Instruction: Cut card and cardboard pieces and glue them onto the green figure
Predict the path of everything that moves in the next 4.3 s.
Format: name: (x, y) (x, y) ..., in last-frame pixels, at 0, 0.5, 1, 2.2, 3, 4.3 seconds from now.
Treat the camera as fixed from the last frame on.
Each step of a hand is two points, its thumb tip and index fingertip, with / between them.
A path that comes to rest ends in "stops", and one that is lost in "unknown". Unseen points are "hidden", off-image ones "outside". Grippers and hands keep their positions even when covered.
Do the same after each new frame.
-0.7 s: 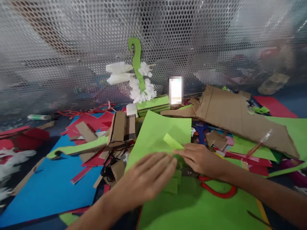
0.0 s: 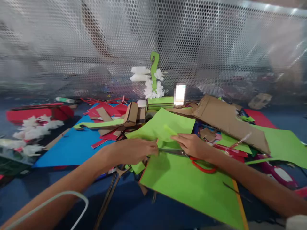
notched green card sheet: (169, 126) (173, 131) (173, 131) (176, 129) stops
green card strip: (172, 133) (167, 136) (173, 140) (171, 148) (174, 149) (168, 143)
green card strip: (156, 152) (150, 151) (145, 162) stops
right hand: (180, 143)/(169, 139) (175, 147)/(163, 139) (173, 143)/(166, 137) (173, 154)/(165, 146) (175, 151)/(167, 146) (173, 150)/(169, 154)

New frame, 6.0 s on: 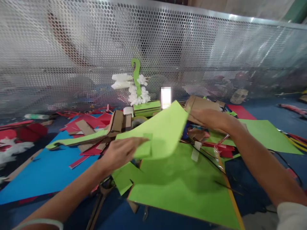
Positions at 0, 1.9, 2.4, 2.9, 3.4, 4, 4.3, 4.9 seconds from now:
notched green card sheet: (162, 131) (174, 153) (175, 155) (171, 157) stops
green card strip: (144, 146) (153, 167) (157, 164) (158, 160) (157, 164) stops
pink pen: hidden hidden (169, 111) (154, 124) (163, 143) (168, 150) stops
left hand: (137, 145)/(145, 141) (144, 165)/(158, 162) (146, 163)/(158, 159) (146, 160)/(156, 159) (145, 169)/(158, 159) (143, 177)/(157, 167) (141, 184)/(156, 172) (138, 192)/(155, 178)

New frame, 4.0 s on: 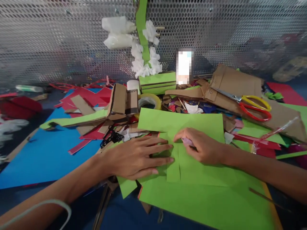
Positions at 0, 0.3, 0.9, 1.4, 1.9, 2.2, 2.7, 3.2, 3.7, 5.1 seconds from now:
left hand: (157, 174)/(174, 162) (155, 182)/(173, 169) (152, 193)/(172, 176) unknown

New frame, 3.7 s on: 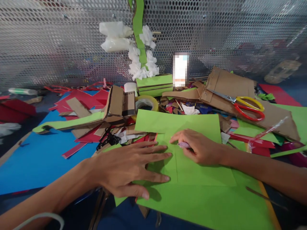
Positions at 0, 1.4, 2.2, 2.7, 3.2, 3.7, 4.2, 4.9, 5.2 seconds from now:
pink pen: (184, 144) (183, 143) (182, 143) (182, 143) (183, 144) (183, 143) (186, 138) (181, 127) (177, 122)
left hand: (147, 201)/(169, 180) (147, 196)/(169, 179) (166, 160)/(171, 150) (167, 160)/(173, 149) (169, 163)/(173, 149) (171, 172)/(173, 149) (172, 174)/(173, 150) (172, 174)/(172, 146) (173, 175)/(173, 146)
right hand: (183, 148)/(177, 148) (182, 147)/(176, 146) (182, 148)/(175, 145) (182, 148)/(174, 145) (182, 148)/(174, 145) (182, 148)/(175, 146) (181, 144)/(178, 143) (177, 124)/(170, 123) (168, 129)/(167, 130)

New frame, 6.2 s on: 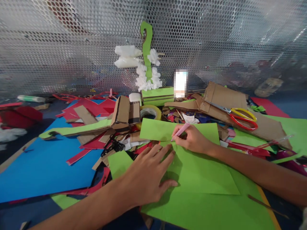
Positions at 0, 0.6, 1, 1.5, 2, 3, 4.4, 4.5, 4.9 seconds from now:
pink pen: (181, 131) (183, 129) (183, 129) (183, 129) (183, 129) (193, 139) (193, 143) (193, 144) (194, 147)
left hand: (176, 183)/(176, 153) (176, 182)/(176, 154) (171, 167)/(174, 159) (170, 167)/(176, 151) (170, 166)/(176, 150) (171, 166)/(176, 148) (171, 168)/(176, 150) (171, 168)/(176, 149) (173, 171)/(177, 149)
right hand: (174, 139)/(173, 140) (175, 138)/(176, 140) (177, 138)/(179, 139) (177, 138)/(180, 139) (177, 137)/(181, 138) (184, 143)/(183, 144) (186, 150)/(184, 151) (185, 151)/(184, 151) (186, 154)/(184, 155)

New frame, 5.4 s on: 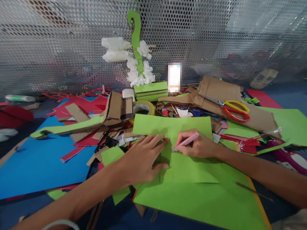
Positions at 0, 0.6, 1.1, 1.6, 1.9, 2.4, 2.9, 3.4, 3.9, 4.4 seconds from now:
pink pen: (186, 141) (186, 141) (186, 144) (186, 149) (187, 151) (187, 159) (188, 165) (189, 163) stops
right hand: (178, 148)/(177, 148) (179, 152)/(176, 152) (179, 154)/(176, 155) (180, 158)/(177, 159) (180, 162)/(178, 162) (182, 168)/(180, 168) (183, 173)/(180, 175) stops

